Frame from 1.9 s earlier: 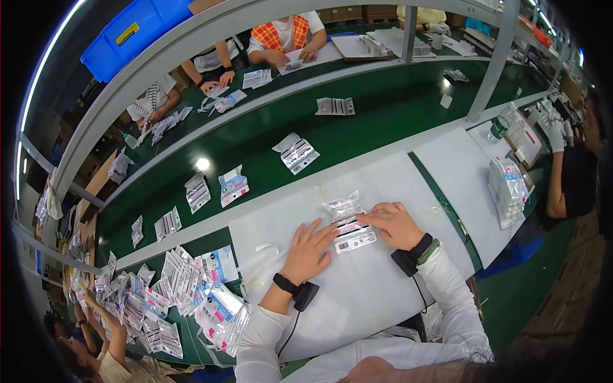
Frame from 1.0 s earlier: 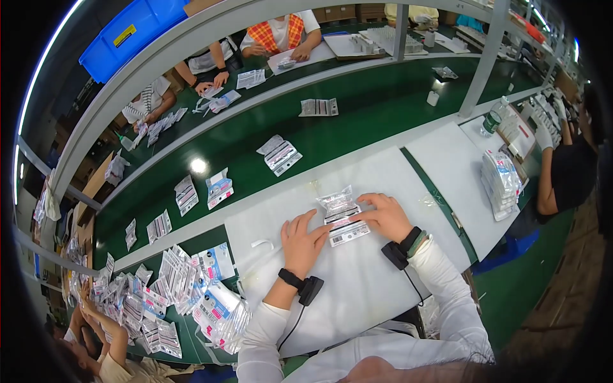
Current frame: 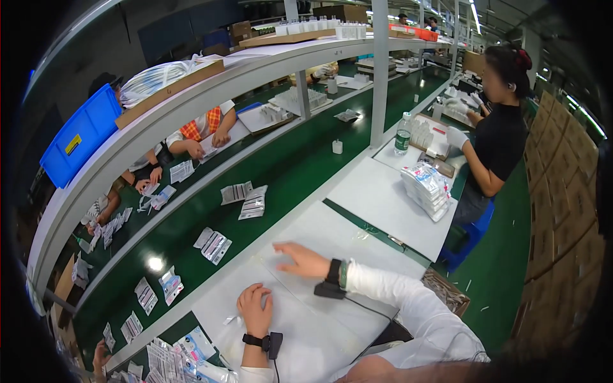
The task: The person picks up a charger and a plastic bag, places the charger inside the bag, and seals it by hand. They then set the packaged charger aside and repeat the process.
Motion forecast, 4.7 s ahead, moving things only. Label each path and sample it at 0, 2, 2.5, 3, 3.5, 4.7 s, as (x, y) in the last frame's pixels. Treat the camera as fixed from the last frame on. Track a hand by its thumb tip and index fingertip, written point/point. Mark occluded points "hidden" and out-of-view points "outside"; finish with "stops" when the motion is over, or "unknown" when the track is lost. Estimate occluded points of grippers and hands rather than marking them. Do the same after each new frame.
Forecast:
silver printed plastic bag: hidden (302, 272) (311, 279) (307, 278) (308, 275) (326, 258)
small white charger: (337, 146) (337, 146) (337, 146) (337, 146) (337, 146) (311, 229)
left hand: (270, 298)/(268, 293) (290, 284)/(277, 273) (312, 284)/(309, 281) (309, 313)/(311, 304) (306, 289)/(311, 275) (322, 269)/(326, 256)
right hand: (281, 265)/(275, 243) (299, 264)/(296, 257) (303, 265)/(293, 260) (331, 298)/(290, 273) (300, 246)/(284, 225) (321, 215)/(314, 211)

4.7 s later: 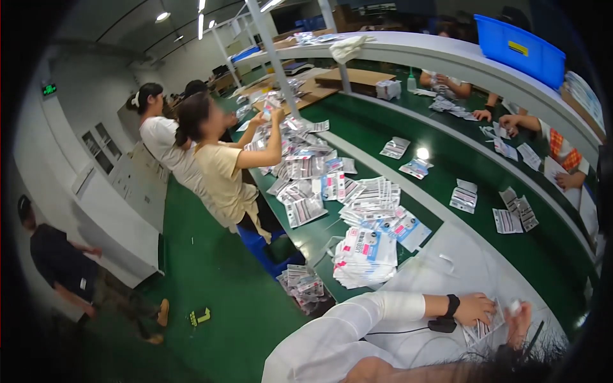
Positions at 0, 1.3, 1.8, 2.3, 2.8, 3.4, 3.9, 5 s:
silver printed plastic bag: (482, 327) (490, 316) (486, 319) (482, 321) (482, 317) stops
left hand: (472, 325)/(484, 326) (489, 326)/(492, 325) (501, 313)/(504, 307) (488, 312)/(495, 305) (464, 313)/(479, 310) (457, 311)/(471, 311) stops
right hand: (518, 312)/(521, 305) (490, 326)/(501, 323) (491, 324)/(498, 320) (484, 331)/(490, 323) (480, 337)/(487, 325) (482, 337)/(483, 328) (478, 330)/(481, 327) outside

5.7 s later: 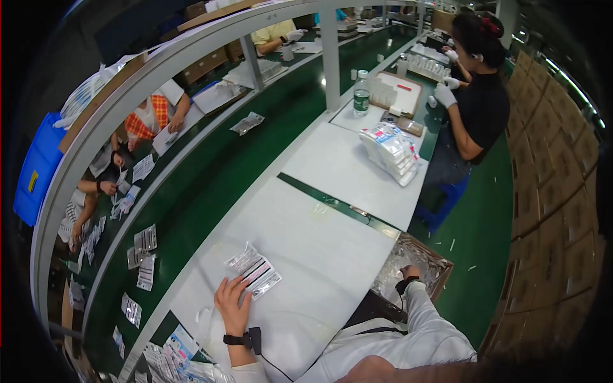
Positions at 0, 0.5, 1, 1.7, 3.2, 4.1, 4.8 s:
silver printed plastic bag: (254, 270) (254, 271) (250, 272) (246, 273) (198, 212) stops
left hand: (250, 296)/(247, 283) (246, 295)/(249, 282) (250, 294)/(254, 276) (259, 289)/(253, 279) (208, 370)/(196, 363) (243, 248)/(249, 235) (253, 255)/(256, 251)
right hand: (403, 268)/(405, 268) (441, 209)/(436, 205) (280, 256)/(260, 262) (283, 270)/(268, 262) (252, 258)/(246, 245) (271, 231)/(258, 222) (268, 237)/(268, 235)

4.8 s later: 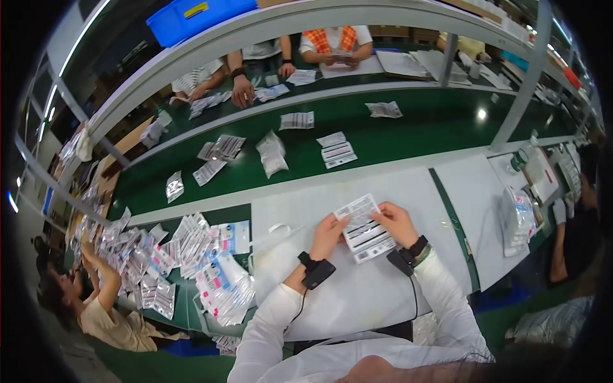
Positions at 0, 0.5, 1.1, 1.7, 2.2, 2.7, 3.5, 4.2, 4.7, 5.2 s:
silver printed plastic bag: (364, 228) (371, 232) (345, 236) (347, 231) (352, 236) (355, 234) (365, 229) stops
left hand: (348, 219)/(353, 217) (368, 248)/(367, 230) (344, 246)/(347, 237) (333, 258)/(340, 254) (344, 251)/(350, 247) (355, 242)/(360, 234) (357, 240)/(367, 230) stops
right hand: (374, 214)/(374, 212) (377, 223)/(384, 197) (358, 228)/(356, 222) (345, 252)/(334, 231) (354, 271)/(339, 222) (354, 259)/(348, 217) (365, 244)/(358, 215) stops

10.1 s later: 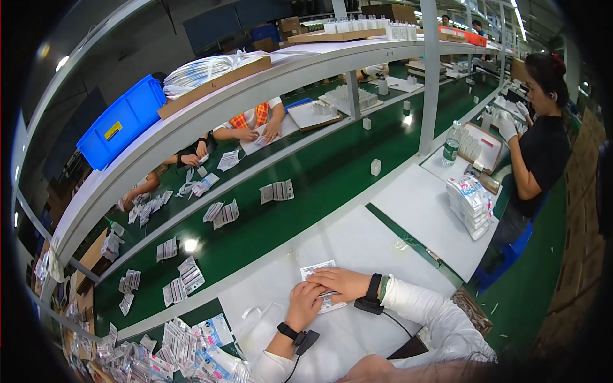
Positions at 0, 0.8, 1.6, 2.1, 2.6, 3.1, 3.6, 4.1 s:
silver printed plastic bag: (323, 286) (325, 285) (331, 273) (327, 274) (331, 270) (333, 276) (325, 280) (326, 281)
small white charger: (375, 167) hidden (344, 258) (340, 290) hidden hidden hidden hidden
left hand: (319, 300)/(325, 288) (320, 299)/(329, 287) (332, 285)/(338, 276) (334, 282)/(335, 277) (338, 279)/(339, 272) (321, 271)/(318, 265) (316, 285)/(315, 278) (311, 307)/(316, 293)
right hand: (333, 296)/(310, 279) (346, 181)/(350, 162) (354, 261)/(339, 246) (352, 298)/(341, 285) (348, 266)/(344, 256) (345, 279)/(338, 273) (342, 286)/(333, 276) (349, 292)/(338, 284)

